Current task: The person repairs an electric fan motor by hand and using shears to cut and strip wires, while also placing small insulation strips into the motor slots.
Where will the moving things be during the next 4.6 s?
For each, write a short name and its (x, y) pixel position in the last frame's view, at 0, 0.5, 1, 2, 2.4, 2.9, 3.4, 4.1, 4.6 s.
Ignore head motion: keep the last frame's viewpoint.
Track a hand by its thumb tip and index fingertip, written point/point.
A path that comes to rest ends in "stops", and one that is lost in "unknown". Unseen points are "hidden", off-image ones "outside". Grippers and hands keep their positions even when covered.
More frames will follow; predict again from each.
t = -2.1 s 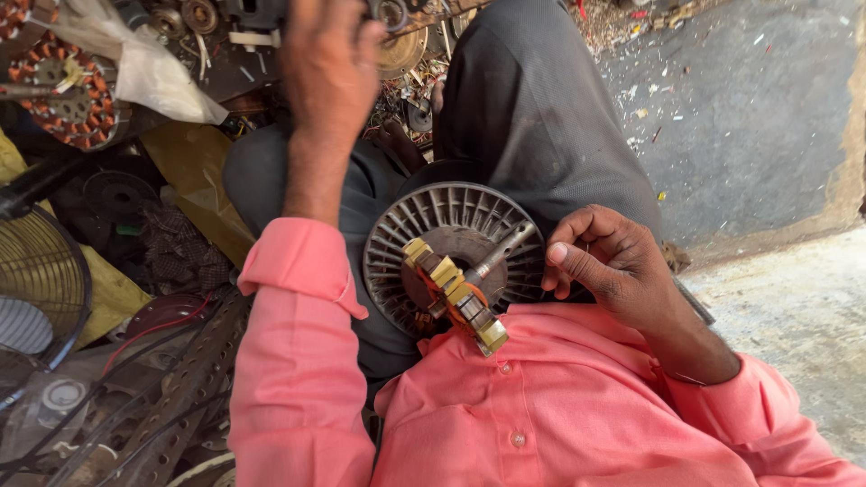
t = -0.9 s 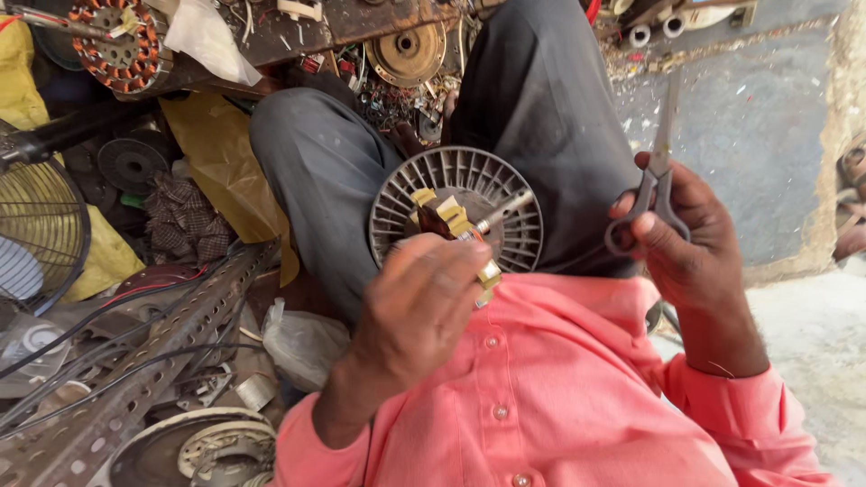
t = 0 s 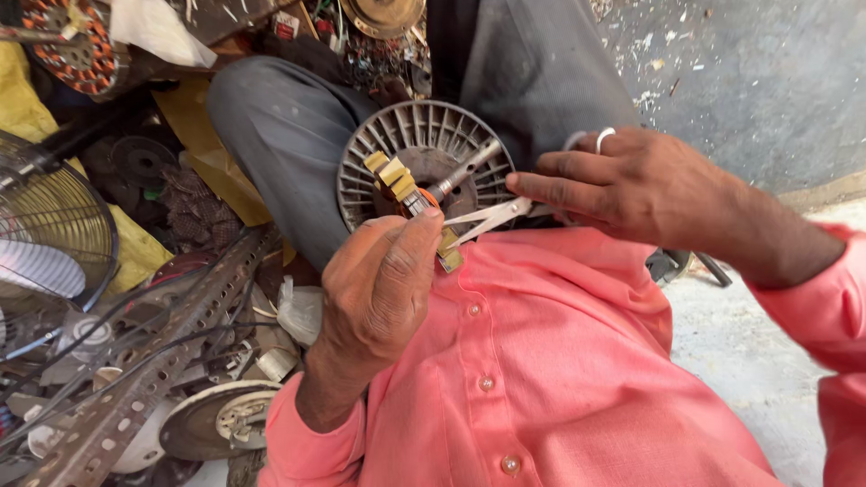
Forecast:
grey-handled scissors: (521, 207) (486, 196) (468, 206) (544, 127) (684, 74) (584, 169) (583, 167) (553, 184) (528, 188)
copper-wound stator with shaft and yellow insulation strips: (413, 210) (417, 200) (414, 199) (431, 208) (431, 208) (434, 212) (442, 205) (430, 198) (420, 194)
left hand: (431, 233)/(429, 206) (445, 248)/(448, 218) (441, 243)/(440, 218) outside (467, 272)/(361, 145) (473, 254)/(418, 194) (479, 261)/(423, 175) (456, 222)/(417, 185) (449, 210)/(435, 182)
right hand: (563, 214)/(515, 177) (543, 183)/(474, 167) (531, 187)/(457, 175) (565, 177)/(543, 106) (642, 146)/(679, 61) (601, 196)/(578, 134) (608, 191)/(578, 134) (591, 203)/(553, 161) (574, 208)/(527, 164)

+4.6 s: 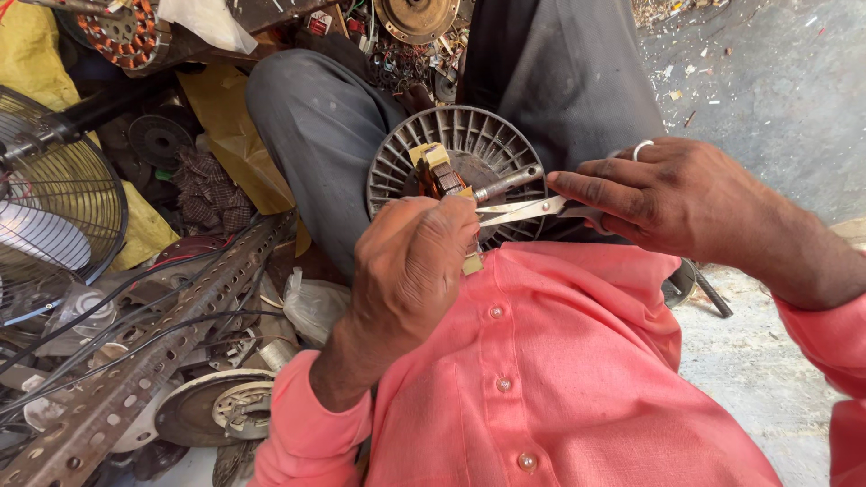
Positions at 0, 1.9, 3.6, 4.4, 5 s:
grey-handled scissors: (552, 206) (599, 196) (625, 106) (617, 193) (574, 212)
copper-wound stator with shaft and yellow insulation strips: (447, 200) (460, 220) (460, 220) (492, 216) (486, 203)
left hand: (476, 220)/(469, 191) outside outside (511, 245)/(498, 209) (506, 245)/(522, 203)
right hand: (596, 231)/(554, 181) (632, 222)/(603, 171) (602, 155)/(626, 83) (629, 215)/(618, 159) (596, 227)/(577, 181)

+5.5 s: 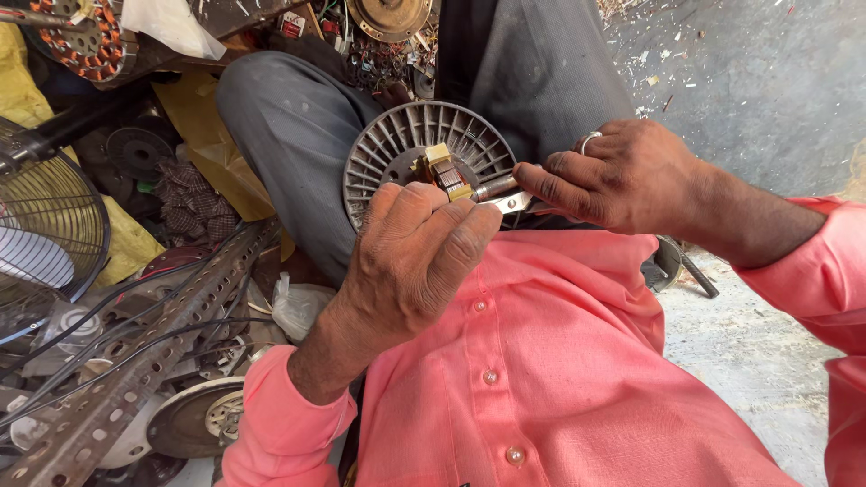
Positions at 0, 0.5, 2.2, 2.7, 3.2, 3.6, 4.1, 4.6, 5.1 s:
grey-handled scissors: (518, 203) (571, 147) (546, 167) (638, 97) (606, 195) (564, 212) (534, 205) (570, 166) (543, 191)
copper-wound stator with shaft and yellow insulation strips: (449, 192) (451, 217) (451, 217) (460, 204) (468, 208) (465, 200) (457, 189) (462, 216) (475, 202)
right hand: (545, 210)/(518, 171) (565, 195)/(566, 132) (565, 197)/(547, 141) (623, 154)/(644, 82) (620, 220)/(604, 168) (593, 224)/(567, 181) (562, 209)/(537, 173) (571, 212)/(561, 148) (552, 222)/(532, 166)

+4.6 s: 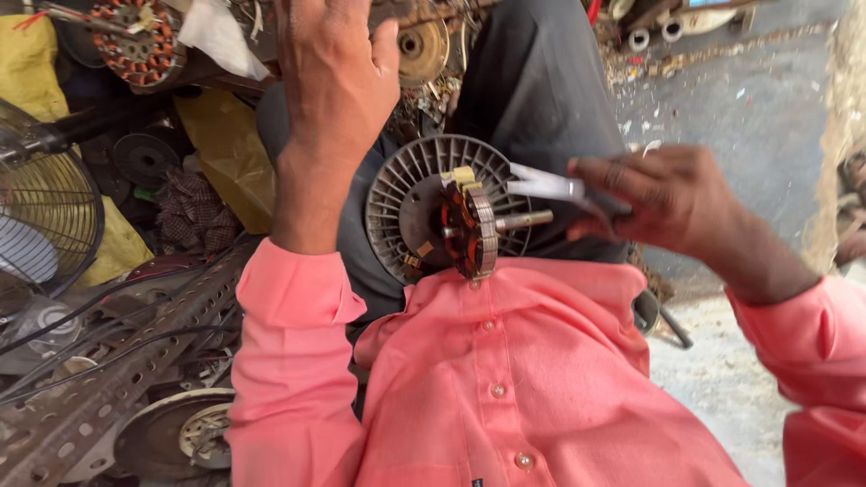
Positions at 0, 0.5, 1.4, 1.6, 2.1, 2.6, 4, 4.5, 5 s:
grey-handled scissors: (574, 191) (547, 211) (594, 195) (582, 199) (540, 197) (546, 197) (543, 206) (546, 208) (559, 217)
copper-wound stator with shaft and yellow insulation strips: (470, 227) (484, 215) (482, 214) (478, 219) (481, 209) (479, 203) stops
left hand: (396, 9)/outside (505, 292)/(448, 148) (482, 265)/(464, 175) (488, 223)/(461, 159) (490, 203)/(499, 173) (501, 204)/(513, 146) (500, 209)/(510, 183) (518, 211)/(524, 184) (532, 212)/(533, 201)
right hand: (571, 233)/(569, 173) (552, 241)/(540, 187) (593, 234)/(588, 167) (596, 237)/(579, 178) (561, 223)/(536, 172) (572, 236)/(536, 171) (578, 251)/(532, 180) (562, 250)/(535, 183) (554, 241)/(524, 177)

